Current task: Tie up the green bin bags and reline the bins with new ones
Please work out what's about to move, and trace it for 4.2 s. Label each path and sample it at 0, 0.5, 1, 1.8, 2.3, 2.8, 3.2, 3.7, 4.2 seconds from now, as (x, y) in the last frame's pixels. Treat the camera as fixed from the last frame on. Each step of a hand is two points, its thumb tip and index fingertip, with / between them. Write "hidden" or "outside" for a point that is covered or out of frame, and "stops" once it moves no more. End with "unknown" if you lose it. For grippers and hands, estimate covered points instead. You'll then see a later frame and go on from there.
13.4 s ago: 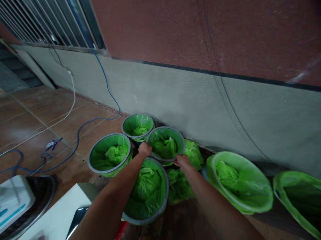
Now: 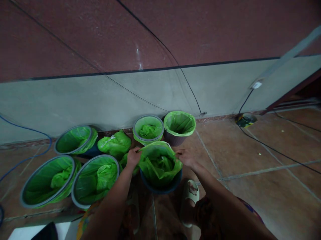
green drawstring bin bag: (160, 165) (162, 166) (162, 166) (164, 163) (165, 164) (164, 167) (164, 169) (164, 167) (167, 167)
right hand: (175, 157)/(174, 159) (174, 171)/(177, 169) (171, 161)/(171, 162) (181, 167)/(179, 168) (178, 165)/(178, 168) stops

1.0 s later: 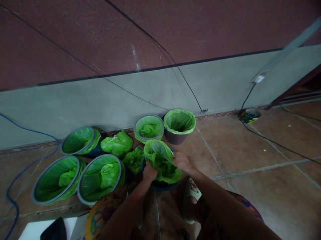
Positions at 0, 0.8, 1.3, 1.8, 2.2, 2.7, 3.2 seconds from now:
left hand: (157, 170)/(151, 163) (141, 162)/(143, 160) (149, 160)/(151, 161) (154, 169)/(155, 170) (155, 172)/(157, 172) (160, 169)/(159, 164) (162, 174)/(165, 164)
right hand: (171, 159)/(171, 160) (180, 164)/(178, 165) (177, 162)/(178, 165) stops

